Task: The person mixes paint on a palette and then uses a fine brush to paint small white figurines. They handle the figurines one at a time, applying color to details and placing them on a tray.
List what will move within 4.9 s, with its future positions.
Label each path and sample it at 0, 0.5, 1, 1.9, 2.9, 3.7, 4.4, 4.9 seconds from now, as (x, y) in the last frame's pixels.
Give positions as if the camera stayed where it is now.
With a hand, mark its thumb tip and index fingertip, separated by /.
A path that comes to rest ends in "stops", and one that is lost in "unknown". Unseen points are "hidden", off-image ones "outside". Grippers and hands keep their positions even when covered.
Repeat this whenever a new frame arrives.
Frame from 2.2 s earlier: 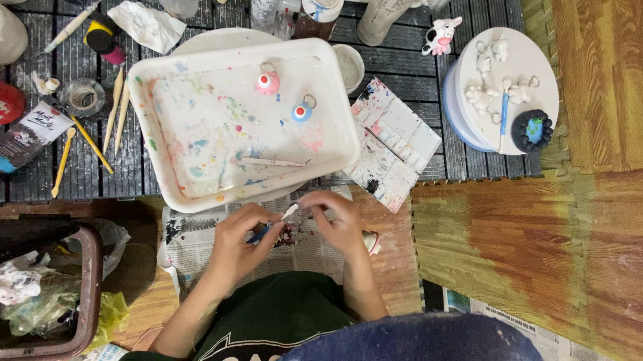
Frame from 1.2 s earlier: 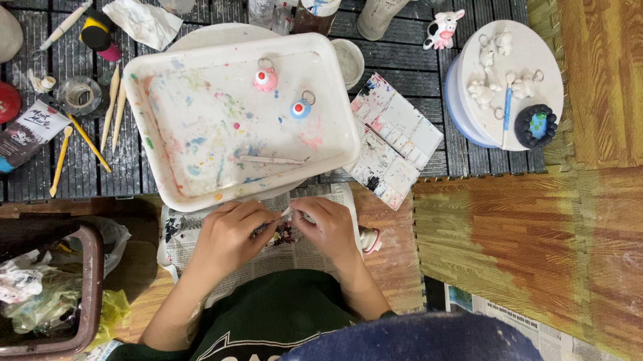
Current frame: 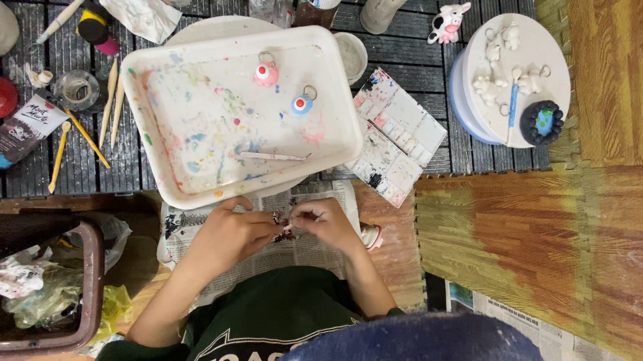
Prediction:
left hand: (273, 241)/(278, 231) (272, 242)/(273, 233) (272, 227)/(275, 218) (288, 226)/(285, 222) (291, 222)/(290, 212) (287, 220)/(289, 212) (294, 222)/(292, 214) (288, 216)/(289, 211)
right hand: (295, 222)/(292, 219) (298, 227)/(290, 224) (294, 212)/(295, 203) (303, 217)/(299, 221) (306, 200)/(310, 198) (300, 205)/(308, 197) (305, 204)/(306, 199) (297, 205)/(301, 199)

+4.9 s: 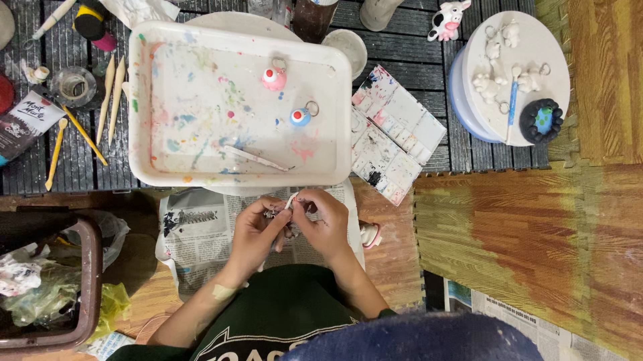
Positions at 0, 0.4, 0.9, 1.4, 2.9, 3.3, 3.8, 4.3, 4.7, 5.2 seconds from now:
blue-handled sculpting tool with white tips: (282, 213) (284, 212) (285, 211) (286, 213) (271, 227) (261, 224) (262, 207) (275, 209) (278, 220) (249, 218)
left hand: (286, 215)/(288, 210) (288, 215)/(286, 209) (291, 216)/(289, 209) (289, 215)/(287, 211) (275, 202)/(284, 211) (267, 207)/(269, 201) (266, 204)/(275, 180) (277, 211)/(284, 191) (289, 220)/(288, 201) (263, 218)/(266, 206)
right hand: (295, 203)/(300, 198) (301, 206)/(301, 196) (300, 200)/(303, 196) (299, 204)/(298, 199) (303, 206)/(304, 206) (326, 205)/(329, 200) (300, 221)/(301, 217) (299, 214)/(295, 205) (300, 209)/(300, 202) (321, 195)/(321, 191)

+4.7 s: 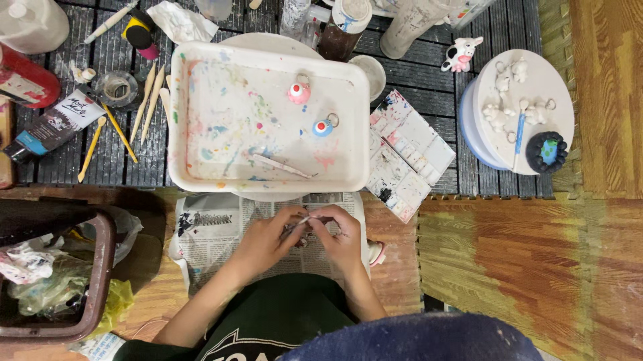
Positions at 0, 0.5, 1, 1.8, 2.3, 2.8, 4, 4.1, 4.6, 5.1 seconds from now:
blue-handled sculpting tool with white tips: (291, 229) (264, 224) (151, 161) hidden hidden hidden hidden hidden (196, 179) (196, 179)
blue figurine keychain: (323, 127) (323, 127) (323, 127) (325, 114) (335, 135) (336, 141) (349, 156) (348, 157) (338, 154) (333, 166)
pink figurine keychain: (298, 93) (298, 93) (298, 93) (298, 93) (310, 83) (311, 106) (292, 127) (287, 123) (282, 124) (277, 125)
left hand: (302, 229)/(302, 211) (277, 226)/(281, 215) (156, 156)/(149, 145) (221, 115)/(220, 93) (305, 100)/(299, 72) (308, 110)/(313, 97) (293, 137)/(294, 122) (293, 135)/(288, 112) (330, 191)/(327, 149) (323, 175)/(325, 155)
right hand: (312, 220)/(313, 214) (333, 208)/(333, 204) (347, 193)/(351, 185) (320, 125)/(327, 105) (336, 146)/(339, 124) (342, 147)/(343, 124) (369, 146)/(346, 138) (368, 147)/(345, 139) (350, 154)/(346, 135) (340, 166)/(339, 145)

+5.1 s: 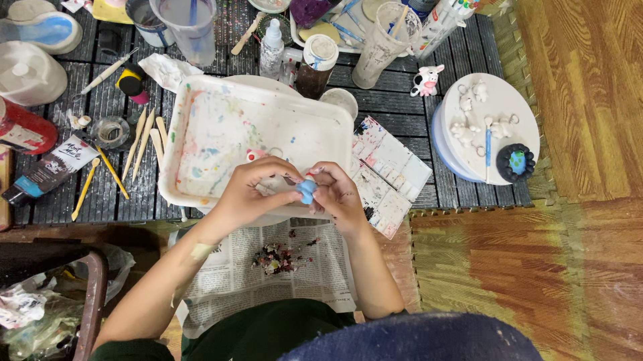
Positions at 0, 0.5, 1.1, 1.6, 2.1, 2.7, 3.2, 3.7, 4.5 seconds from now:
blue figurine keychain: (307, 190) (309, 190) (311, 186) (309, 186) (310, 187) (298, 174) (300, 171) (301, 168) (307, 206)
left hand: (298, 198)/(299, 180) (302, 199)/(300, 187) (300, 196)/(302, 185) (296, 200)/(299, 186) (286, 183)/(298, 182) (249, 190)/(264, 145) (269, 197)/(297, 170) (260, 196)/(267, 188) (296, 222)/(287, 203)
right hand: (316, 190)/(314, 171) (317, 190)/(314, 172) (318, 187)/(316, 167) (317, 190)/(316, 168) (319, 188)/(315, 168) (297, 184)/(303, 162) (290, 204)/(287, 201) (309, 181)/(320, 163) (322, 190)/(305, 186)

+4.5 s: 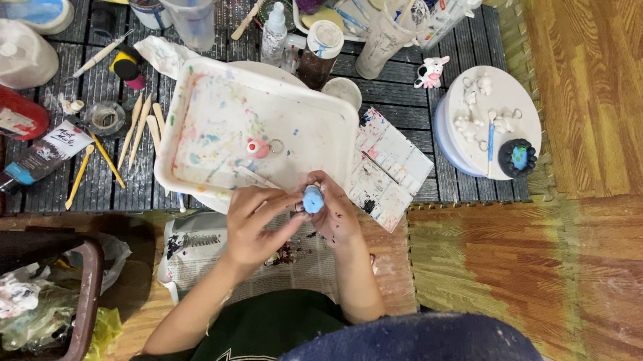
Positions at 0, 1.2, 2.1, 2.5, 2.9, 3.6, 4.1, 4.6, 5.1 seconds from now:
paint-stained white plastic tray: (257, 138) (257, 138) (257, 138) (257, 138) (257, 138) (257, 138) (257, 138) (257, 138) (266, 153)
blue figurine keychain: (312, 200) (296, 197) (299, 196) (300, 169) (297, 165) (293, 159) stops
left hand: (303, 217)/(295, 197) (295, 211)/(287, 188) (297, 210)/(293, 186) (260, 204)/(254, 186) (193, 213)/(208, 186) (232, 241)/(234, 190) (224, 199)/(233, 175) (213, 162)/(216, 147) (176, 136)/(178, 121)
right hand: (327, 183)/(310, 178) (311, 201)/(312, 185) (305, 207)/(315, 179) (299, 177)/(303, 161) (287, 170)/(285, 155) (231, 185)/(226, 146) (266, 144)/(262, 140) (309, 128)/(301, 116) (366, 127)/(372, 95)

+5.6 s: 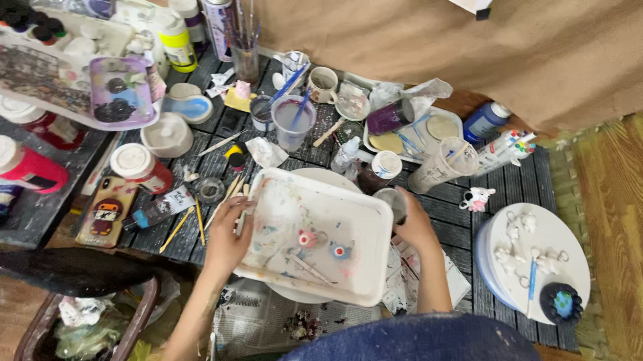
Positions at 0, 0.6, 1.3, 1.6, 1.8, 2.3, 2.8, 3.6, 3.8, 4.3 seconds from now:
left hand: (249, 218)/(251, 204) (240, 218)/(241, 202) (313, 251)/(315, 201) (333, 260)/(323, 205) (314, 250)/(316, 218) (273, 236)/(273, 222) (281, 233)/(289, 223) (301, 256)/(304, 229) (296, 252)/(300, 231) (200, 218)/(201, 209)
right hand: (389, 222)/(400, 186) (350, 220)/(349, 213) (305, 253)/(309, 215) (305, 253)/(306, 221) (314, 257)/(314, 231) (374, 247)/(374, 240) (398, 271)/(391, 269) (358, 263)/(358, 253) (358, 258)/(357, 248) (308, 245)/(307, 233)

